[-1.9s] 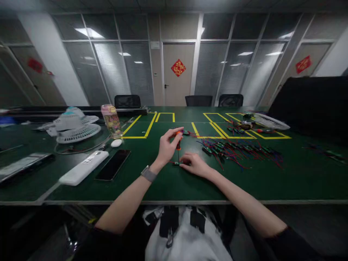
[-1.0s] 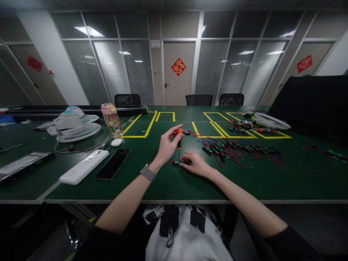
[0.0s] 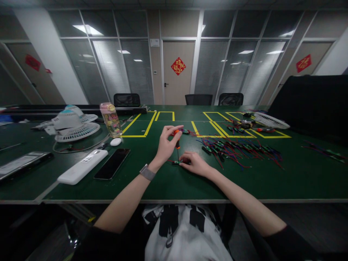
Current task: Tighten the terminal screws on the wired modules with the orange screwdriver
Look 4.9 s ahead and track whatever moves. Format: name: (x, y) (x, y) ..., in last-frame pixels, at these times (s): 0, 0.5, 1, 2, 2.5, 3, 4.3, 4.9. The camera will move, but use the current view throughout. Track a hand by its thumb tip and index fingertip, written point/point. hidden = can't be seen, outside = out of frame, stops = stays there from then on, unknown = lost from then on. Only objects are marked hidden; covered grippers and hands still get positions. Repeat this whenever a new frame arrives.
left hand: (180, 132)/(183, 127) (178, 131)/(184, 124) (182, 139)/(186, 130) (183, 140)/(190, 130) (185, 140)/(188, 131) (186, 142)/(189, 132) (181, 134)/(183, 127) (179, 131)/(185, 127)

